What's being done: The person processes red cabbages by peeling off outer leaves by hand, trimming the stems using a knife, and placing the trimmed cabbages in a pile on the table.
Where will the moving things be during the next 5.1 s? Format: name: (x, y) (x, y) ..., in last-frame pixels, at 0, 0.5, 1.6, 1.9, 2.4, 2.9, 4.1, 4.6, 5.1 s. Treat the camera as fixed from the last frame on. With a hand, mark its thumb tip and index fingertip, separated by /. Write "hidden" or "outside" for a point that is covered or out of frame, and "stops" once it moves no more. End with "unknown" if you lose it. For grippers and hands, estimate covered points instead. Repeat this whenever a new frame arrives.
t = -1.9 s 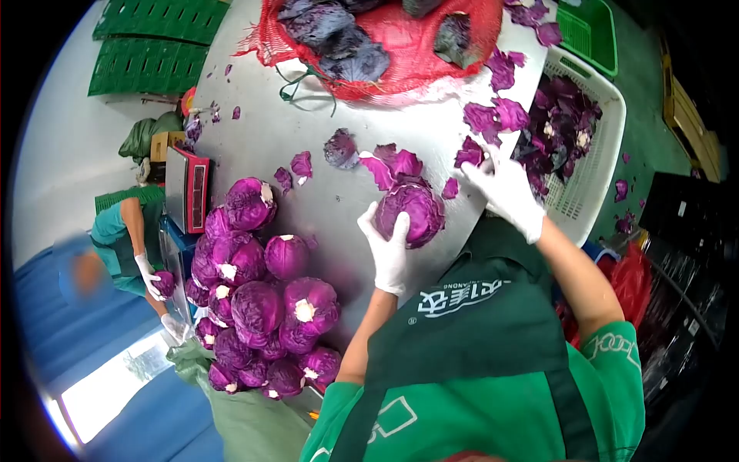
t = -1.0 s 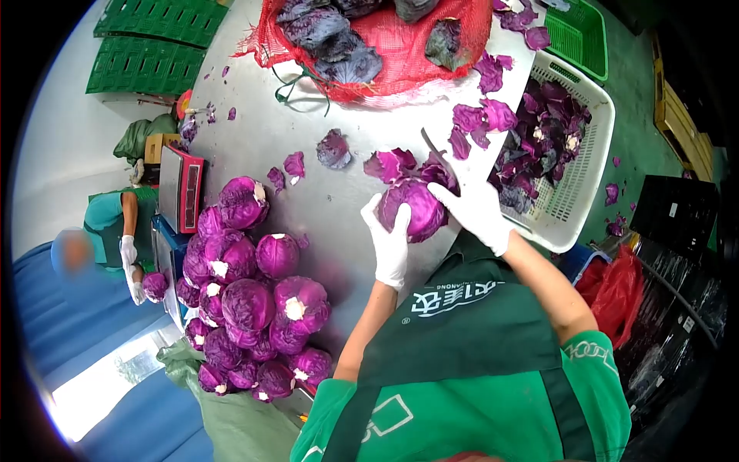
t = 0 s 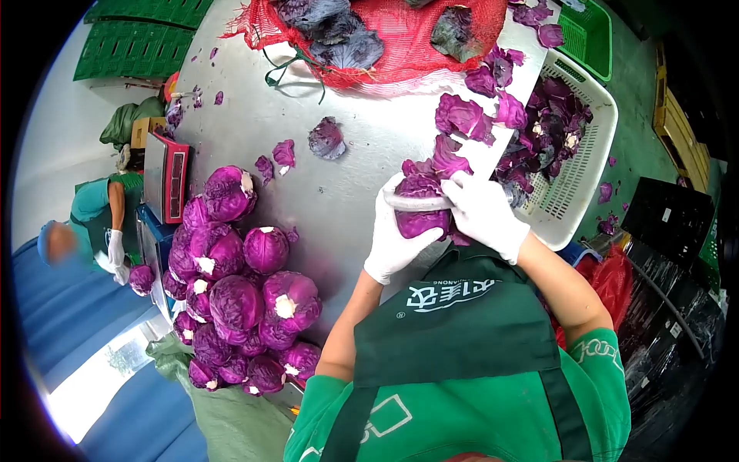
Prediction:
bright purple cabbage: (421, 207) (408, 209) (412, 203) (398, 208) (418, 216) (415, 224) (397, 208) stops
curved knife with wooden handle: (423, 202) (436, 187) (442, 178) (438, 179) (431, 181) (423, 183) hidden (432, 247) (471, 159)
left hand: (442, 233)/(402, 175) (424, 229)/(375, 183) (430, 219)/(380, 177) (394, 221)/(366, 183) (423, 247)/(404, 179) (437, 249)/(391, 198) (367, 226)/(379, 190) (376, 211)/(386, 190) (368, 230)/(376, 179)
right hand: (451, 202)/(448, 193) (427, 223)/(443, 177) (451, 185)/(453, 178) (444, 183)/(460, 161) (458, 152)/(466, 149) (419, 207)/(430, 185) (461, 203)/(462, 152) (439, 216)/(442, 202) (449, 175)/(440, 159)

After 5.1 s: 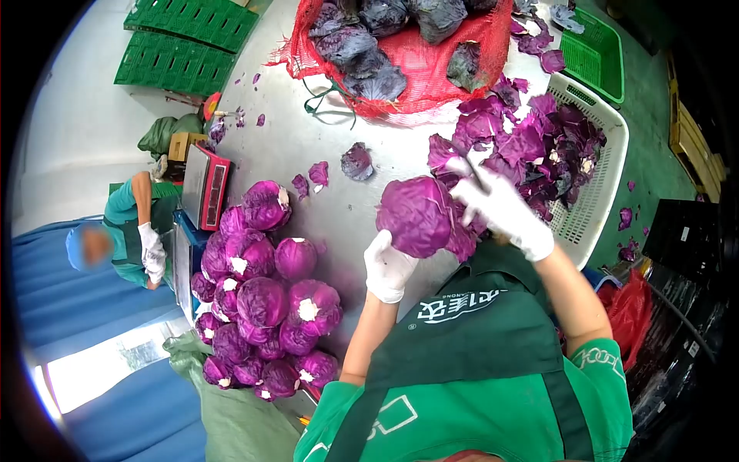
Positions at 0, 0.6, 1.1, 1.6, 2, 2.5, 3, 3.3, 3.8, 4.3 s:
bright purple cabbage: (416, 216) (409, 212) (393, 224) (371, 237) (188, 271) (192, 290) hidden hidden hidden hidden
curved knife with wooden handle: (473, 173) (481, 180) (472, 173) (432, 193) (438, 170) (472, 152) (525, 131) (556, 119) (446, 116) (536, 91)
red mesh sack of cabbages: (400, 44) (400, 44) (400, 44) (400, 44) (400, 44) (400, 44) (400, 44) (400, 44) outside outside
left hand: (385, 232)/(396, 194) (384, 219)/(394, 194) (350, 229)/(386, 200) (363, 262)/(370, 213) (199, 271)/(170, 274) (205, 281)/(186, 287) (188, 229)/(173, 220) (284, 56)/(258, 27) (289, 17)/(290, 14) (290, 73)/(299, 68)
right hand: (453, 185)/(449, 175) (444, 213)/(449, 184) (445, 185)/(442, 176) (405, 223)/(396, 216) (436, 197)/(432, 175) (480, 157)/(479, 143) (459, 147)/(449, 133) (549, 117)/(545, 106) (453, 119)/(454, 107) (542, 104)/(541, 95)

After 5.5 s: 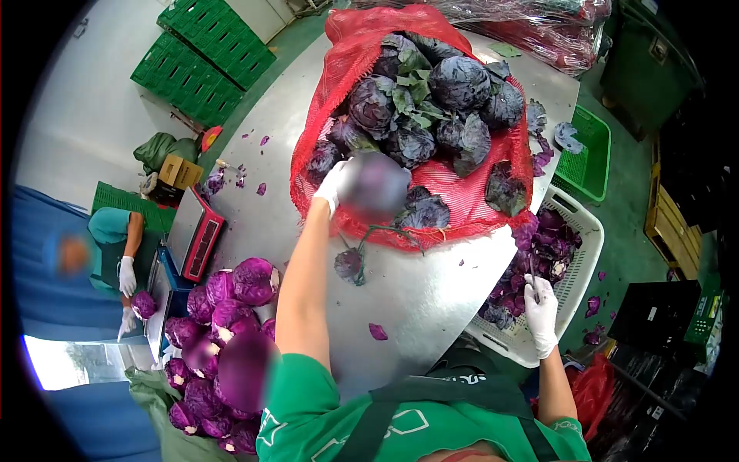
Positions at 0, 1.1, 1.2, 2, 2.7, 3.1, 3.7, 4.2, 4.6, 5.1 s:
curved knife with wooden handle: (533, 280) (499, 266) (498, 267) (485, 293) (472, 287) (476, 293) (482, 305) (510, 257) (484, 309) (479, 312)
red cabbage with dark outer leaves: (374, 187) (456, 287) (459, 284) (475, 283) (461, 292) (470, 298) (466, 304) (456, 307) (458, 317) (462, 316)
left hand: (363, 158)/(364, 161) (461, 305)/(452, 247) (463, 305)/(455, 248) (468, 303)/(444, 251) (457, 324)/(434, 271) (458, 304)/(442, 268) (458, 294)/(443, 267) (438, 311)/(420, 284) (453, 328)/(428, 293) (452, 324)/(429, 292)
right hand: (527, 287)/(527, 278) (476, 276)/(493, 258) (482, 269)/(496, 254) (492, 314)/(493, 301) (474, 299)/(477, 283) (497, 280)/(499, 263) (479, 314)/(483, 288) (509, 275)/(510, 261) (489, 321)/(487, 303) (489, 297)/(487, 279)

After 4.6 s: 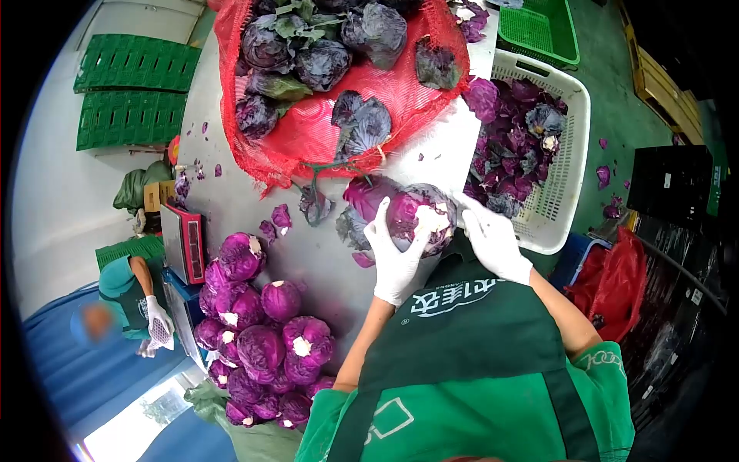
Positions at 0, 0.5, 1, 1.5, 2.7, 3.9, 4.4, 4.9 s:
curved knife with wooden handle: (455, 202) (449, 207) (444, 213) (438, 218) (455, 152) (401, 227) (395, 234) (425, 211)
red cabbage with dark outer leaves: (419, 219) (420, 219) (418, 229) (413, 232) (407, 239) (405, 228) (407, 230) (401, 230)
left hand: (427, 234)/(385, 202) (423, 229)/(386, 201) (424, 249)/(395, 210) (417, 244)/(391, 204) (407, 247)/(370, 217) (415, 239)/(380, 210) (421, 247)/(379, 202) (407, 240)/(369, 218)
right hand: (465, 214)/(458, 193) (459, 186)/(450, 166) (441, 188)/(442, 183) (438, 228)/(427, 218) (453, 167)/(456, 156) (424, 233)/(411, 199) (418, 224)/(419, 212) (435, 226)/(434, 195)

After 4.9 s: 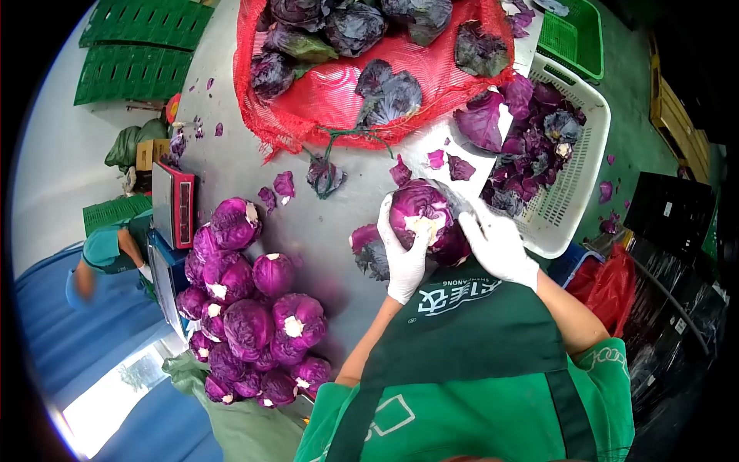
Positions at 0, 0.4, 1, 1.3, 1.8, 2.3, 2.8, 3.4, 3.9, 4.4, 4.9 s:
curved knife with wooden handle: (453, 199) (468, 195) (459, 197) (448, 195) (430, 192) (432, 183) (434, 198) (426, 181) (436, 185) (446, 189) (459, 180)
red cabbage with dark outer leaves: (421, 215) (420, 215) (426, 214) (423, 214) (427, 218) (425, 218) (410, 226) (434, 217) (420, 207) (433, 210) (435, 211)
left hand: (426, 226)/(388, 197) (423, 225)/(387, 202) (431, 225)/(392, 202) (424, 225)/(388, 200) (428, 232)/(400, 192) (424, 234)/(399, 192) (415, 247)/(379, 212) (458, 244)/(410, 188) (447, 234)/(396, 186) (465, 241)/(427, 188) (464, 238)/(430, 188)
right hand: (462, 216)/(463, 184) (465, 211)/(463, 184) (465, 212)/(467, 205) (472, 181)/(475, 156) (454, 200)/(455, 191) (448, 198)/(450, 184) (424, 225)/(429, 189) (436, 207)/(434, 167) (475, 181)/(479, 155) (462, 213)/(463, 186) (468, 198)/(474, 197)

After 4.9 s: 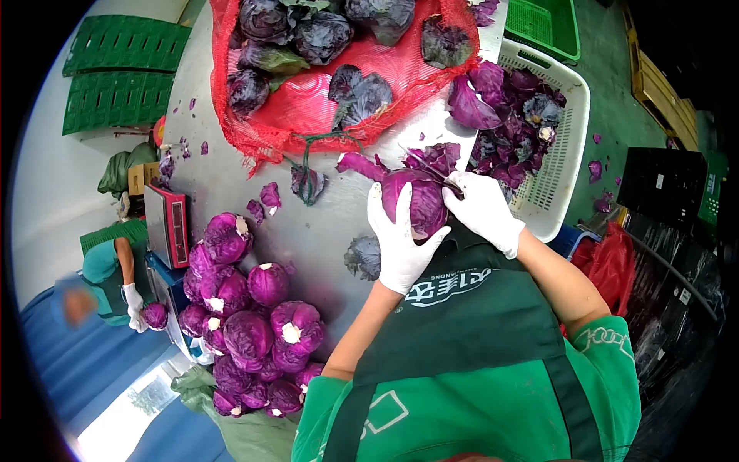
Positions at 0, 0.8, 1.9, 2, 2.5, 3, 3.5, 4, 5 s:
curved knife with wooden handle: (434, 172) (412, 189) hidden hidden (508, 97) (438, 169) (435, 171) (445, 154) (459, 154)
red cabbage with dark outer leaves: (412, 204) (399, 204) (363, 211) (370, 206) (398, 206) (421, 198) (425, 196) (407, 202) (407, 203)
left hand: (446, 229)/(404, 183) (433, 231)/(372, 187) (339, 216)/(339, 199) (337, 215)/(351, 195) (356, 208)/(388, 180) (387, 205)/(401, 196) (449, 223)/(390, 177) (400, 219)/(379, 177) (424, 233)/(374, 183)
right hand: (446, 189)/(451, 187) (429, 215)/(429, 197) (486, 135)/(489, 118) (444, 171)/(449, 143) (488, 119)/(494, 96) (441, 217)/(441, 167) (449, 205)/(446, 171) (440, 187)/(436, 149) (451, 179)/(442, 167)

